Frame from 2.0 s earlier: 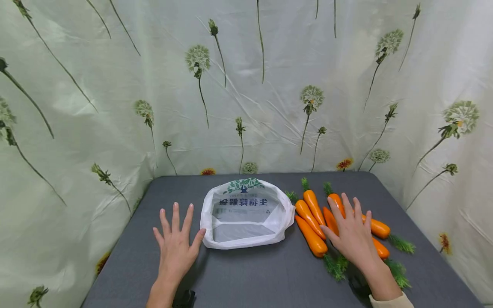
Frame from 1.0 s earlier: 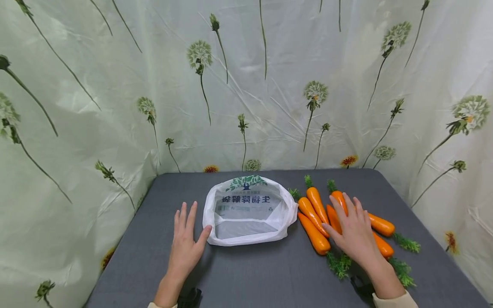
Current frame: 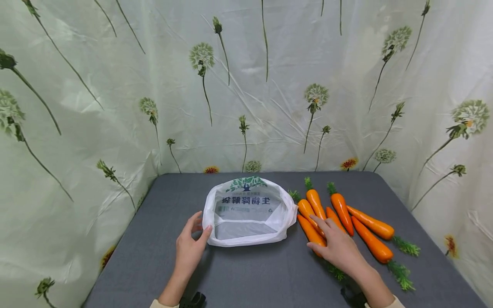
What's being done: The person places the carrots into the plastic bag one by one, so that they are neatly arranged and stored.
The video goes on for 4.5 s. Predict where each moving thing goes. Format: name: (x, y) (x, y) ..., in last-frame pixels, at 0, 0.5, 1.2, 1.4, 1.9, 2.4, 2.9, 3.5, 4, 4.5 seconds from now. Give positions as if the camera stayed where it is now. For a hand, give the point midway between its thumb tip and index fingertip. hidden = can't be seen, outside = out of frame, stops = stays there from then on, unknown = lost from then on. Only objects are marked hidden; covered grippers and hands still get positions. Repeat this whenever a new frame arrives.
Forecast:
orange carrot with green top: (312, 234) (311, 235) (312, 234) (312, 232) (319, 222) (320, 213) (310, 200) (290, 186) (270, 184) (250, 202)
right hand: (307, 231) (306, 238) (309, 233) (310, 231) (317, 220) (320, 213) (309, 203) (289, 190) (269, 189) (248, 207)

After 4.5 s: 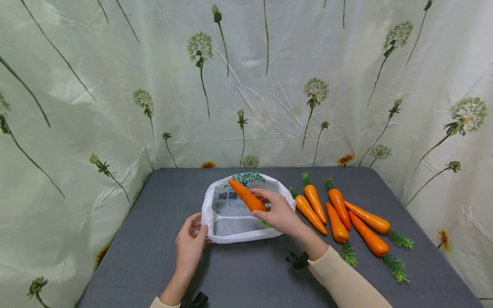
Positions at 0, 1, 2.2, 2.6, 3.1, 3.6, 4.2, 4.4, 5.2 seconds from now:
orange carrot with green top: (250, 198) (241, 233) stops
right hand: (248, 203) (245, 233) (246, 224) (263, 211) (297, 207) (325, 215) (333, 224) stops

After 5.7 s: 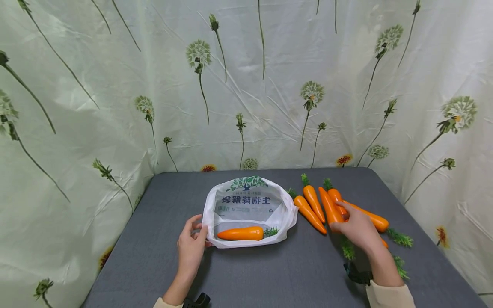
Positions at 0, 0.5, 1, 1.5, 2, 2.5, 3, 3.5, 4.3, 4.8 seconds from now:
orange carrot with green top: (332, 210) (318, 199) (296, 189) (275, 189) (258, 192) (244, 199) (245, 216) stops
right hand: (332, 215) (319, 205) (297, 194) (277, 196) (259, 198) (248, 204) (251, 218) (250, 225) (250, 222) (243, 234)

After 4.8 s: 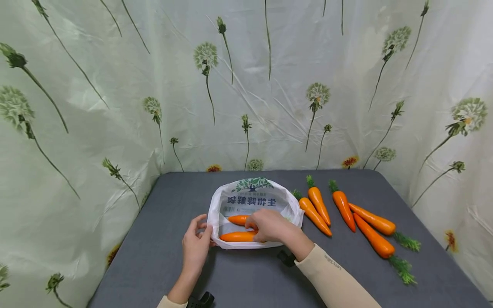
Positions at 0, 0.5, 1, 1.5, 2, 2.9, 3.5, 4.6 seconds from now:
orange carrot with green top: (376, 239) (376, 239) (376, 239) (376, 239) (374, 237) (372, 234) (372, 235) (368, 212)
right hand: (248, 235) (257, 234) (260, 220) (291, 212) (327, 216) (370, 234) (371, 242) (368, 220)

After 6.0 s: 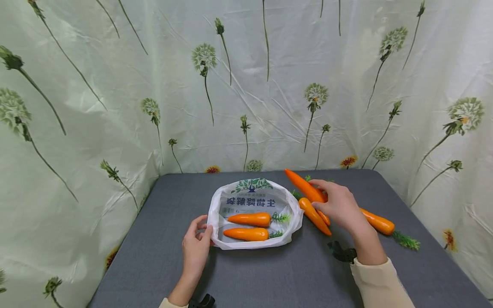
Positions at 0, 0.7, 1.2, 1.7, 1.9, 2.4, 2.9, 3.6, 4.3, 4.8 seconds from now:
orange carrot with green top: (307, 188) (276, 184) (260, 190) (253, 201) (252, 205) (244, 203) (250, 208) (250, 213) (255, 211) (255, 211)
right hand: (310, 194) (280, 190) (265, 195) (258, 204) (257, 207) (249, 205) (256, 208) (252, 211) (254, 202) (284, 195)

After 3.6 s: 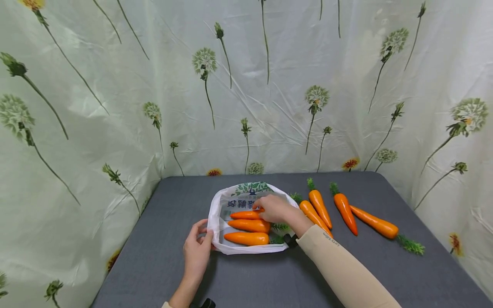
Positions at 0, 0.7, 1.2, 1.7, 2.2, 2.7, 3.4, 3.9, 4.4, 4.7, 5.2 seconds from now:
orange carrot with green top: (377, 223) (377, 223) (377, 223) (377, 223) (377, 223) (370, 218) (373, 220) (373, 219) (374, 218) (374, 216) (370, 214)
right hand: (253, 214) (255, 205) (284, 197) (329, 203) (361, 210) (377, 218) (378, 224) (379, 226) (381, 225) (381, 224) (376, 222)

